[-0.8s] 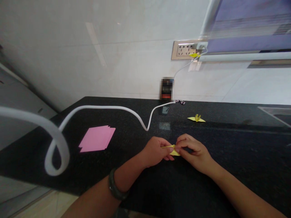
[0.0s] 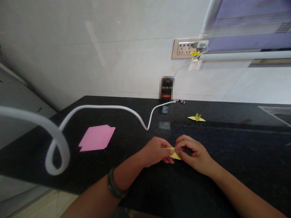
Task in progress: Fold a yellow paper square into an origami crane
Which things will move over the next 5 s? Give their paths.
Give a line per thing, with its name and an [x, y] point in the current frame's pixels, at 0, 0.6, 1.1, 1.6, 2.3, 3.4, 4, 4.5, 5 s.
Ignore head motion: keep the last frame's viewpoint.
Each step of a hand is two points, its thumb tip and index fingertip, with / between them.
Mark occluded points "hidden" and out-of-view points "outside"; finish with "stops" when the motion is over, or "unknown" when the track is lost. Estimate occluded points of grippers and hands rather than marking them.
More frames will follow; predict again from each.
yellow partly folded origami paper: [175, 154] [174, 155] [173, 149] [173, 149] [173, 150] [178, 141] [174, 146] [174, 147] [173, 148]
left hand: [177, 153]/[176, 154] [176, 149]/[177, 155] [175, 147]/[174, 149] [173, 146]/[173, 150] [171, 147]/[173, 151] [170, 137]/[174, 138] [180, 153]/[177, 147] [175, 149]/[175, 148] [174, 147]/[175, 148]
right hand: [178, 151]/[177, 152] [181, 153]/[175, 154] [176, 148]/[176, 152] [176, 148]/[176, 152] [177, 148]/[176, 152] [180, 144]/[179, 145] [181, 143]/[177, 142] [179, 148]/[176, 147] [182, 152]/[174, 148]

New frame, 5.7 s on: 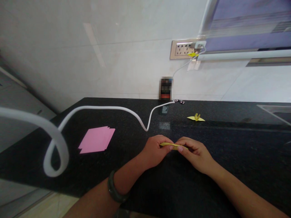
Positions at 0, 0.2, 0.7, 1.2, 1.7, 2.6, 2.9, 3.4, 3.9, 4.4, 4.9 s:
yellow partly folded origami paper: [173, 146] [173, 146] [172, 147] [173, 148] [174, 150] [169, 140] [167, 138] [165, 136] [169, 142] [166, 136] [166, 134]
left hand: [173, 146]/[175, 146] [174, 146]/[177, 147] [175, 150]/[176, 148] [175, 147]/[176, 148] [173, 144]/[176, 149] [171, 140]/[172, 142] [167, 139]/[167, 142] [164, 134]/[165, 139] [167, 140]/[169, 145] [165, 135]/[166, 137] [166, 136]/[167, 135]
right hand: [178, 148]/[175, 151] [178, 147]/[176, 151] [180, 148]/[177, 151] [180, 149]/[176, 151] [179, 149]/[177, 154] [175, 144]/[173, 145] [170, 142]/[170, 147] [167, 135]/[166, 139] [170, 136]/[171, 137] [172, 136]/[171, 138] [169, 139]/[170, 140]

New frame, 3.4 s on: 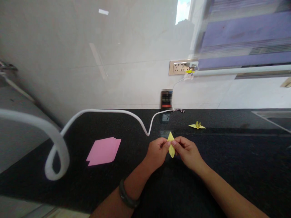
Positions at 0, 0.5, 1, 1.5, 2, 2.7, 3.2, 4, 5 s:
yellow partly folded origami paper: [171, 145] [176, 150] [173, 144] [172, 142] [175, 141] [173, 141] stops
left hand: [170, 143]/[171, 147] [174, 148]/[176, 153] [172, 143]/[172, 145] [172, 144]/[173, 144] [173, 144]/[177, 144] [174, 145]/[176, 146] [170, 146]/[176, 148] [170, 147]/[174, 149] [172, 145]/[173, 147]
right hand: [173, 143]/[173, 148] [176, 144]/[177, 146] [177, 144]/[177, 146] [176, 147]/[176, 148] stops

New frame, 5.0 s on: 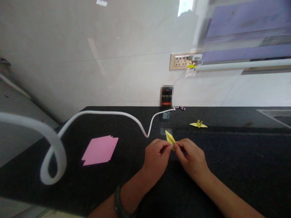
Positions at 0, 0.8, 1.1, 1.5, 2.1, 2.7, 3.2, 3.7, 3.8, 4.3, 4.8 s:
yellow partly folded origami paper: [171, 140] [170, 143] [172, 146] [176, 145] [174, 149] [176, 152] stops
left hand: [171, 146]/[172, 147] [168, 143]/[170, 148] [172, 146]/[174, 148] [172, 147]/[171, 151] [173, 148]/[172, 150] [175, 151]/[173, 155] [173, 150]/[174, 153] stops
right hand: [176, 147]/[175, 148] [177, 148]/[175, 141] [175, 146]/[170, 141] [178, 147]/[176, 137] [180, 148]/[177, 149] [181, 150]/[179, 153] stops

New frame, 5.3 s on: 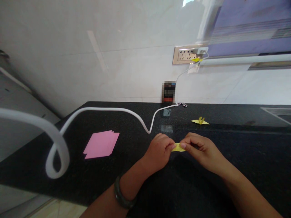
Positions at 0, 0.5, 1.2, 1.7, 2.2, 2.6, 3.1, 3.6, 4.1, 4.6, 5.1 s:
yellow partly folded origami paper: [178, 148] [178, 146] [180, 142] [179, 147] [173, 142] [174, 143] [173, 142] [172, 141] [172, 141] [172, 143] [174, 149]
left hand: [175, 145]/[175, 149] [174, 145]/[174, 148] [174, 145]/[174, 146] [177, 147]/[177, 150] [174, 140]/[175, 142] [175, 142]/[175, 144] [173, 141]/[171, 142] [174, 142]/[171, 143] [175, 141]/[173, 143] [175, 142]/[175, 144] [178, 147]/[178, 150]
right hand: [183, 145]/[182, 150] [188, 138]/[183, 143] [188, 138]/[186, 141] [184, 142]/[181, 143] [178, 146]/[176, 145] [178, 145]/[176, 145] [178, 146]/[177, 145] [177, 145]/[175, 146] [177, 145]/[175, 144] [179, 143]/[176, 144] [178, 145]/[178, 147]

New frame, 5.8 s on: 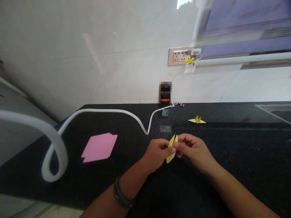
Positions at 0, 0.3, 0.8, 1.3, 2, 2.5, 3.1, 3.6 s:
yellow partly folded origami paper: [172, 149] [174, 152] [175, 154] [175, 154] [172, 148] [167, 142] [169, 139] [160, 135]
left hand: [177, 148]/[176, 152] [180, 151]/[182, 157] [179, 153]/[181, 158] [180, 153]/[182, 158] [176, 146]/[177, 150] [169, 139]/[168, 145] [169, 139]/[168, 150] [159, 131]/[157, 142]
right hand: [174, 145]/[174, 144] [175, 147]/[178, 148] [175, 148]/[179, 150] [176, 147]/[181, 149] [183, 132]/[183, 141] [172, 143]/[172, 150] [170, 145]/[170, 153] [170, 146]/[173, 154]

